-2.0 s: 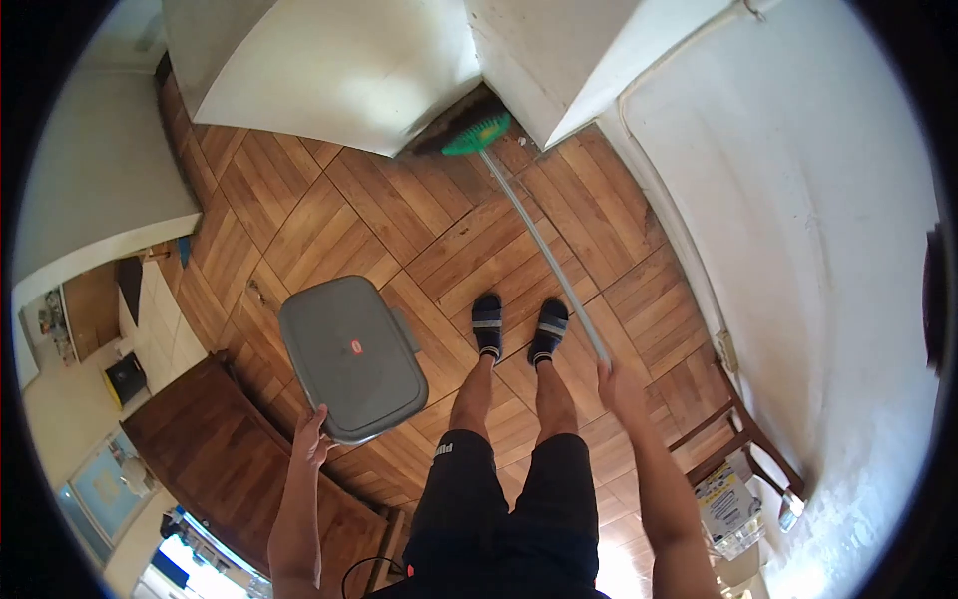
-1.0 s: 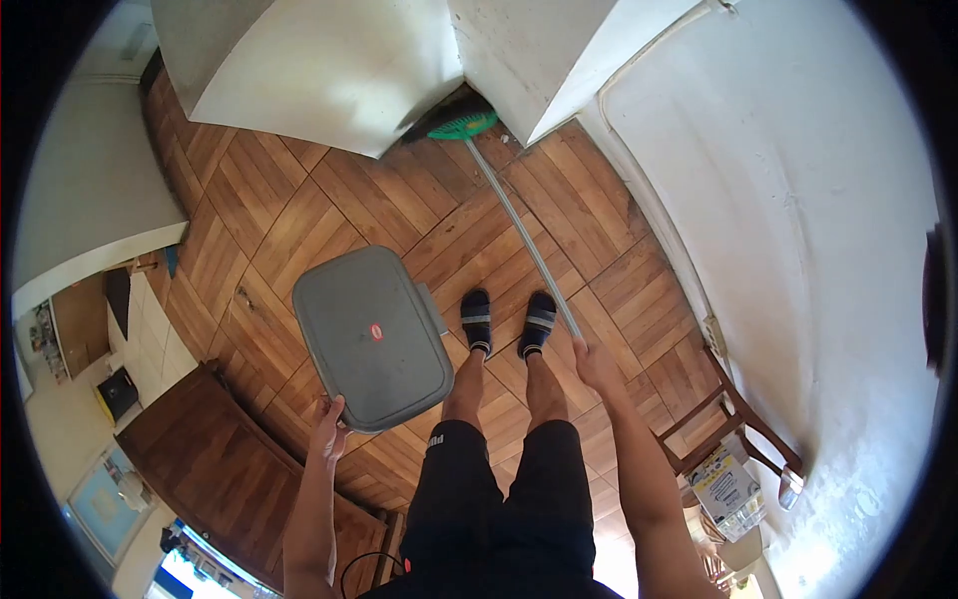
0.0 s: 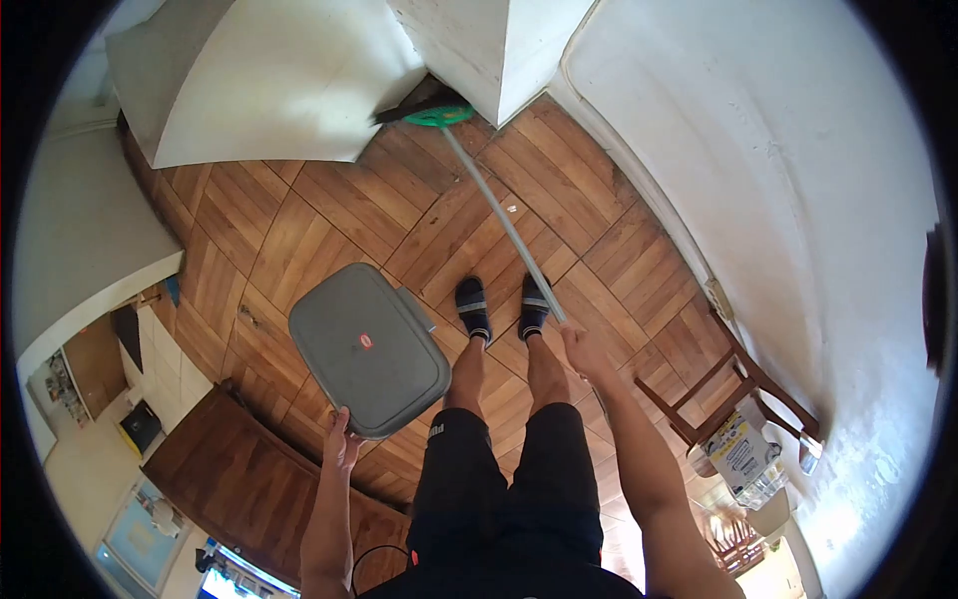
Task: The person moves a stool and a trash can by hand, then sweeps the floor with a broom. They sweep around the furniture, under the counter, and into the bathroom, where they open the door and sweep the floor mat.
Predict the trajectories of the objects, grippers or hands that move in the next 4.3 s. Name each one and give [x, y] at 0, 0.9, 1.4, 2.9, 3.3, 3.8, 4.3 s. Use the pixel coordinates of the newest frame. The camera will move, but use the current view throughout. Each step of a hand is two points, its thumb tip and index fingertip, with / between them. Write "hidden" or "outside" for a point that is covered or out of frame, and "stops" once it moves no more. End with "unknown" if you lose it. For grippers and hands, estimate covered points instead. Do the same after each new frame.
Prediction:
gray lidded trash can: [367, 349] [370, 344] [375, 343] [381, 389] [377, 405] [363, 360] [397, 219]
green broom with gray handle: [501, 214] [501, 225] [524, 242] [478, 250] [364, 277] [450, 281] [615, 339]
left hand: [343, 409]/[344, 410] [347, 406]/[348, 405] [352, 405]/[353, 409] [358, 443]/[363, 445] [359, 459]/[366, 461] [336, 418]/[344, 419] [358, 257]/[360, 262]
right hand: [566, 331]/[571, 353] [583, 349]/[591, 372] [598, 362]/[604, 381] [638, 325]/[638, 283] [428, 290]/[431, 269] [598, 378]/[598, 346] [700, 472]/[706, 451]

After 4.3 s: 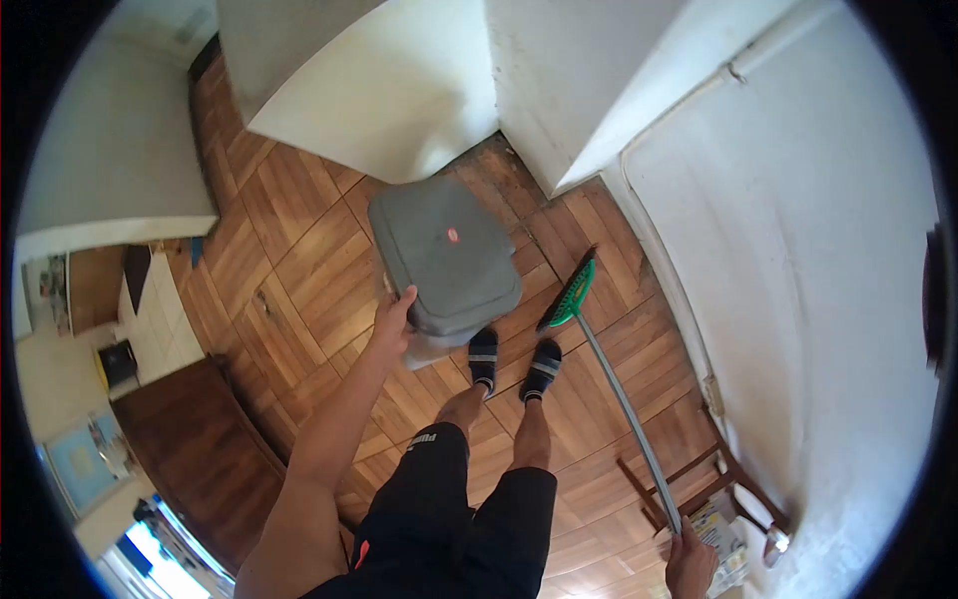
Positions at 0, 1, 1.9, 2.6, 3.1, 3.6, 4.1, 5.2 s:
gray lidded trash can: [445, 261] [480, 186] [478, 164] [486, 164] stops
green broom with gray handle: [626, 412] [633, 410] [673, 341] [697, 460] [568, 455] [572, 443] [329, 428] [340, 449]
left hand: [413, 287]/[409, 291] [466, 238]/[455, 237] [468, 211]/[456, 216] [335, 507]/[330, 501] [370, 588]/[352, 576] unknown
right hand: [679, 535]/[686, 519] [672, 537]/[678, 527] [718, 454]/[726, 429] [742, 512]/[745, 509] [615, 473]/[620, 471] [645, 482]/[649, 472] [392, 435]/[407, 422] [403, 470]/[416, 468]

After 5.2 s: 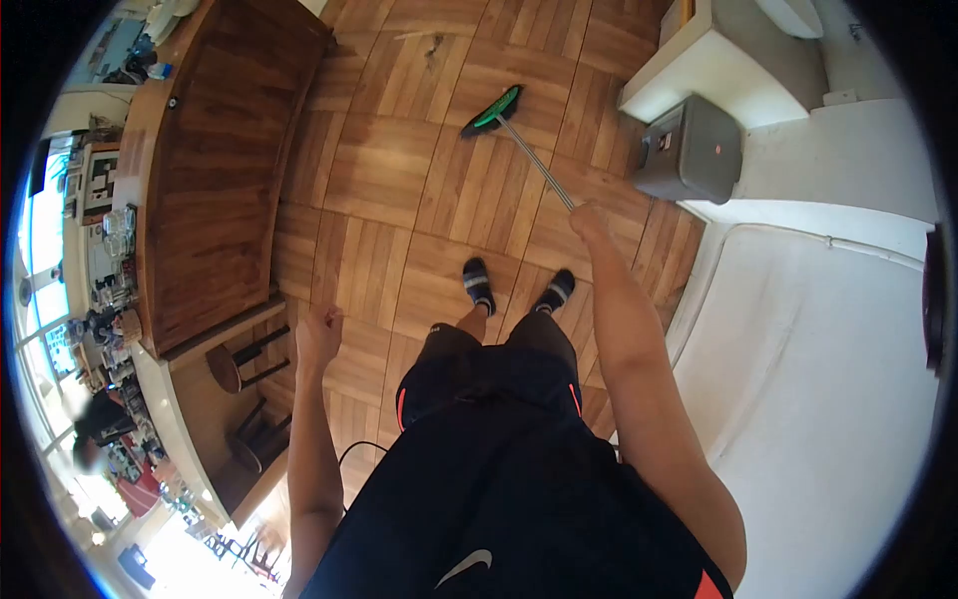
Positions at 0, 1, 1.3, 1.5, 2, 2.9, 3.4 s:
green broom with gray handle: [536, 162] [531, 21] [623, 48] [637, 76] outside outside hidden
left hand: [338, 313]/[333, 313] [372, 258]/[368, 254] [384, 275]/[386, 280] [387, 209]/[387, 217] [398, 101]/[396, 106] outside outside
right hand: [576, 216]/[577, 225] [583, 40]/[583, 47] [705, 84]/[708, 93] [691, 113]/[695, 120] [654, 1]/[660, 11] outside unknown

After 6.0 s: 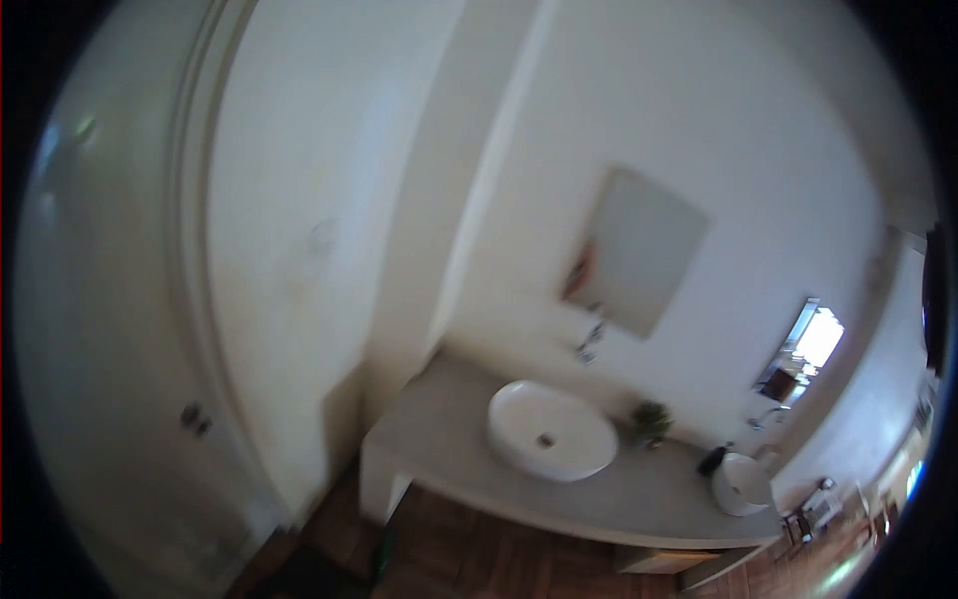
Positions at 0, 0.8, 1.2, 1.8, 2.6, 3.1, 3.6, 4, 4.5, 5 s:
green broom with gray handle: [383, 557] [440, 594] [420, 587] [388, 583] [378, 566] [372, 575] [307, 539] [345, 560] [365, 571] outside
white door with metal knob: [105, 329] [105, 329] [103, 343] [89, 362] [75, 330] [75, 330] [69, 384] [59, 394] [68, 453] [68, 453]
left hand: [290, 592]/[290, 592] [215, 430]/[200, 435] [201, 411]/[207, 419] [177, 381]/[180, 387] [321, 343]/[319, 315] [343, 332]/[334, 311] [121, 456]/[111, 427] [145, 462]/[128, 438] outside outside
right hand: [477, 591]/[477, 595] outside outside outside outside outside [363, 571]/[366, 576] outside outside outside

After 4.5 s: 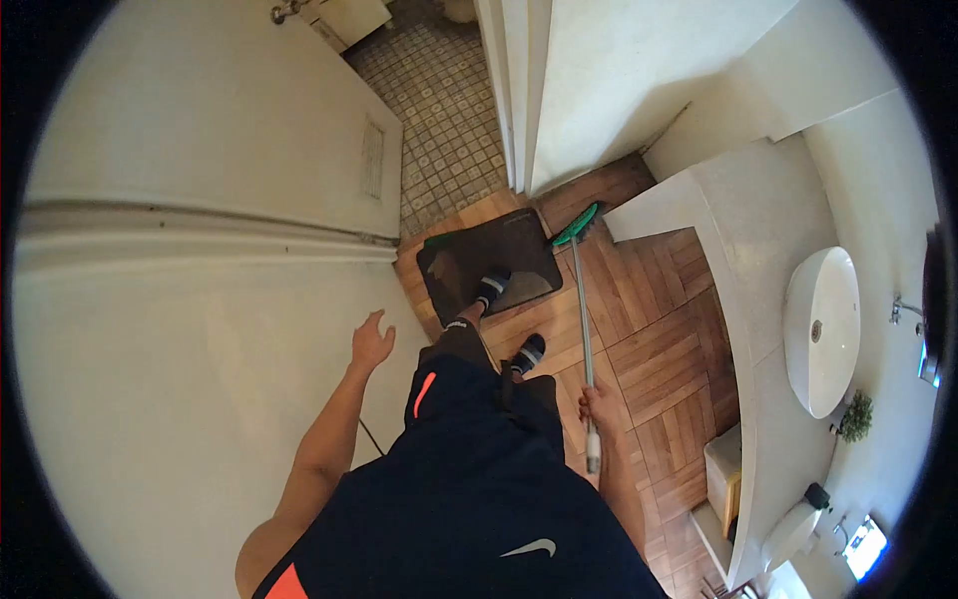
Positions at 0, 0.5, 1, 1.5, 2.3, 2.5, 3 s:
green broom with gray handle: [585, 326] [513, 344] [541, 361] [636, 405] [604, 328] [627, 371] [610, 244]
left hand: [394, 328]/[382, 309] [381, 397]/[370, 385] [390, 410]/[385, 402] [412, 378]/[409, 372] [403, 265]/[398, 264] [403, 283]/[405, 284] [418, 366]/[422, 365]
right hand: [585, 387]/[582, 379] [538, 378]/[536, 385] [566, 411]/[563, 417] [633, 459]/[627, 458] [609, 393]/[603, 392] [630, 437]/[624, 444] [625, 188]/[620, 188]

